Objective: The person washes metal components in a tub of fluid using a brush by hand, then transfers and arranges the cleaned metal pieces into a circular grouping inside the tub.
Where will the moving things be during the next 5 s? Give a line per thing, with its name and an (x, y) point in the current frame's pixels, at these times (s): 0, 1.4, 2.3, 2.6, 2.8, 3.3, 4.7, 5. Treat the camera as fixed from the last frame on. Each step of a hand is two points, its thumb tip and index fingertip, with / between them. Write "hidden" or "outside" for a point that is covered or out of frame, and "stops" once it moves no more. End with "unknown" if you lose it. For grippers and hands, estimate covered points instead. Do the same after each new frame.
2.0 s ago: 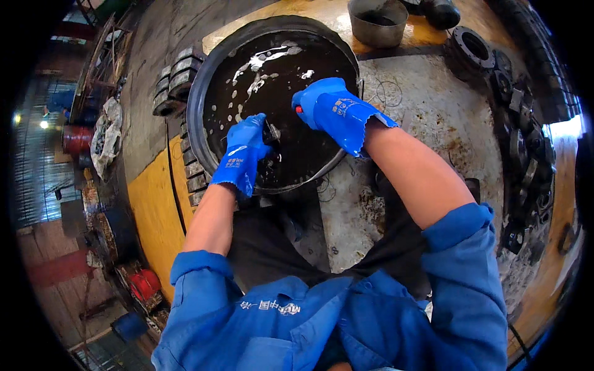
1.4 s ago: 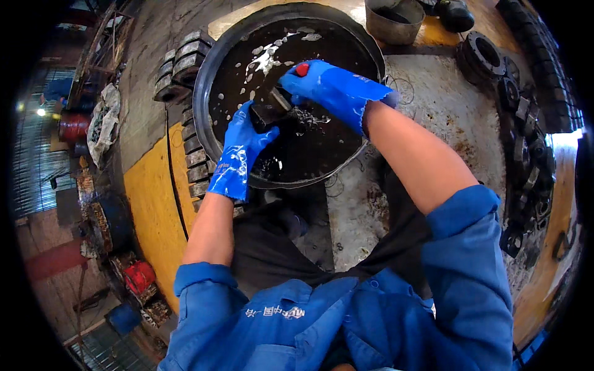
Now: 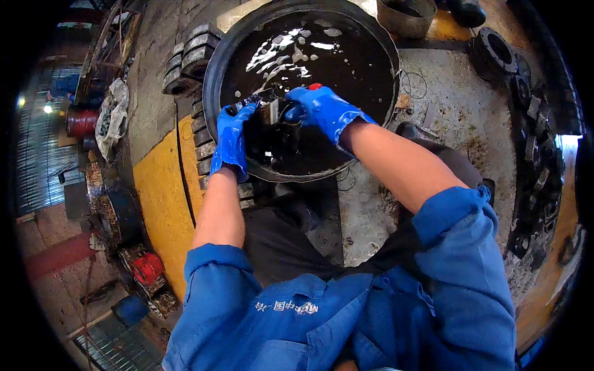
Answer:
dark square metal bearing housing: (254, 116) (263, 107) (256, 110) (260, 108) (257, 110) (262, 104) (261, 109) (258, 109)
paintbrush with red-tipped handle: (286, 106) (290, 127) (294, 102) (293, 106) (291, 106) (285, 110) (292, 111) (298, 105)
left hand: (252, 107)/(244, 104) (264, 102)/(253, 96) (256, 104)/(247, 100) (256, 106)/(248, 100) (258, 106)/(248, 101) (266, 105)/(251, 93) (258, 104)/(248, 96) (256, 104)/(244, 102)
right hand: (291, 98)/(287, 100) (309, 136)/(293, 134) (317, 88)/(305, 93) (314, 90)/(302, 96) (317, 92)/(304, 96) (289, 122)/(287, 117) (295, 100)/(293, 106) (318, 93)/(306, 98)

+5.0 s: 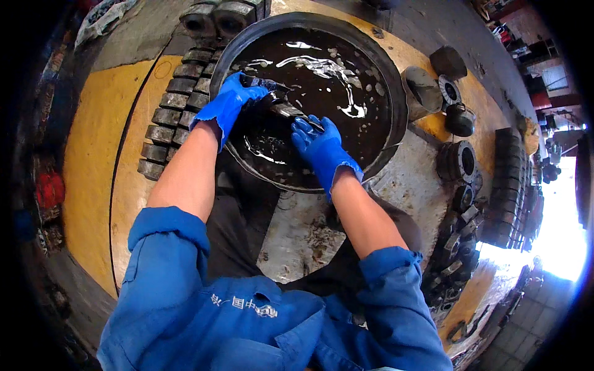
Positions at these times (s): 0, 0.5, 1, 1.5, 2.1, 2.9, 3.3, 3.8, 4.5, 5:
dark square metal bearing housing: (263, 96) (261, 98) (275, 102) (272, 98) (284, 103) (271, 121) (257, 106) (275, 97) (280, 104) (282, 125)
paintbrush with red-tipped handle: (299, 116) (292, 112) (289, 131) (313, 117) (328, 137) (346, 111) (355, 95) stops
left hand: (266, 91)/(253, 81) (267, 91)/(255, 81) (276, 96)/(262, 78) (276, 99)/(264, 79) (274, 115)/(271, 83) (257, 134)/(279, 100) (239, 109)/(250, 75) (264, 96)/(265, 105) (270, 110)/(277, 110) (284, 93)/(293, 100)
right hand: (322, 118)/(309, 115) (318, 114)/(304, 110) (289, 141)/(287, 135) (298, 118)/(295, 122) (320, 146)/(325, 146) (273, 135)/(276, 114) (258, 126)/(264, 110) (276, 100)/(269, 99) (287, 106)/(281, 101) (301, 99)/(283, 103)

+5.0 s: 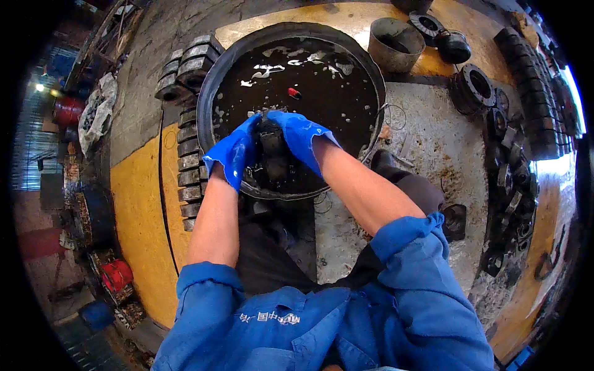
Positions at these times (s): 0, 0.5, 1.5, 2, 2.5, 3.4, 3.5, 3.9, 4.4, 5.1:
dark square metal bearing housing: (271, 145) (273, 152) (271, 150) (273, 146) (279, 150) (282, 163) (284, 165) (291, 173) (294, 171) (280, 159)
left hand: (259, 117)/(272, 117) (250, 126)/(266, 120) (249, 108)/(264, 109) (245, 116)/(247, 100) (252, 113)/(255, 104) (224, 139)/(228, 117) (230, 146)/(230, 117) (218, 127)/(239, 120) (253, 125)/(258, 115) (255, 119)/(249, 105)
right hand: (271, 117)/(261, 126) (268, 124)/(266, 124) (269, 124)/(267, 120) (272, 107)/(263, 96) (279, 107)/(277, 106) (295, 100)/(286, 114) (297, 101)/(286, 119) (322, 116)/(299, 139) (321, 118)/(295, 140) (286, 119)/(274, 102)

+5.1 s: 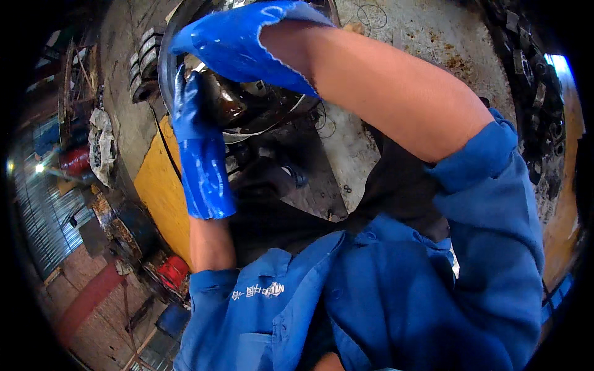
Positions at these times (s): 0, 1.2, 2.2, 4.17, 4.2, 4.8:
dark square metal bearing housing: (234, 97) (246, 102) (243, 80) (240, 84) (239, 85) (243, 97)
paintbrush with red-tipped handle: (212, 43) (212, 43) (212, 43) (236, 33) (241, 34) (235, 21)
left hand: (192, 73)/(189, 65) (202, 75)/(215, 64) (236, 76)/(218, 74) (217, 76)/(214, 73) (217, 74)/(215, 71) (205, 81)/(218, 66)
right hand: (213, 57)/(198, 50) (223, 26)/(219, 24) (247, 18)/(252, 6) (252, 2)/(257, 8) (258, 2)/(262, 7) (229, 9)/(246, 18)

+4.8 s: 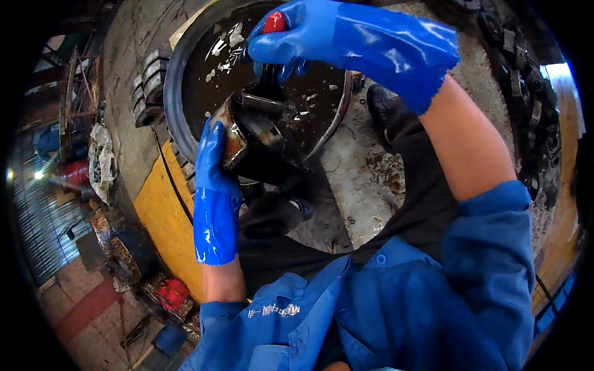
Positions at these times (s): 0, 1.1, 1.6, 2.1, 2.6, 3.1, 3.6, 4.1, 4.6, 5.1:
paintbrush with red-tipped handle: (267, 79) (269, 111) (272, 114) (270, 113) (266, 104) (274, 81) (264, 93) (264, 87) (263, 110) (267, 111)
left hand: (220, 121)/(231, 104) (211, 115)/(223, 108) (210, 113)/(229, 109) (214, 112)/(232, 105) (215, 115)/(230, 106) (211, 116)/(225, 104) (207, 116)/(224, 103) (215, 110)/(233, 102) (211, 112)/(228, 101) (216, 109)/(232, 96)
right hand: (253, 53)/(268, 61) (262, 122)/(255, 113) (267, 124)/(260, 115) (258, 108)/(251, 99) (256, 112)/(258, 105) (253, 65)/(257, 64) (246, 92)/(255, 89) (249, 88)/(249, 77) (252, 106)/(250, 96) (254, 110)/(251, 98)

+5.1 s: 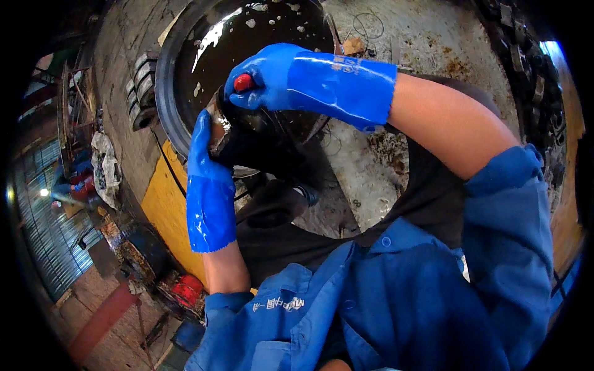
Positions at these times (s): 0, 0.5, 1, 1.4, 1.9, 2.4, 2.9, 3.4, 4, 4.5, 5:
dark square metal bearing housing: (251, 134) (251, 133) (254, 134) (254, 132) (252, 131) (256, 130) (257, 123) (252, 133) (222, 118) hidden hidden
paintbrush with red-tipped handle: (249, 105) (244, 99) (248, 85) (259, 80) (282, 96) (269, 73) hidden hidden hidden hidden hidden
left hand: (203, 109)/(218, 94) (199, 115)/(217, 105) (204, 112)/(221, 102) (210, 112)/(222, 105) (216, 113)/(218, 105) (217, 111)/(220, 103) (226, 107)/(220, 100) (209, 112)/(221, 99) (191, 103)/(204, 91) unknown
right hand: (238, 105)/(236, 94) (232, 101)/(240, 91) (240, 86)/(247, 77) (248, 78)/(256, 71) (259, 82)/(275, 81) (256, 62)/(268, 61) (277, 57)/(285, 46) (201, 129)/(221, 133) (205, 88)/(212, 97) unknown

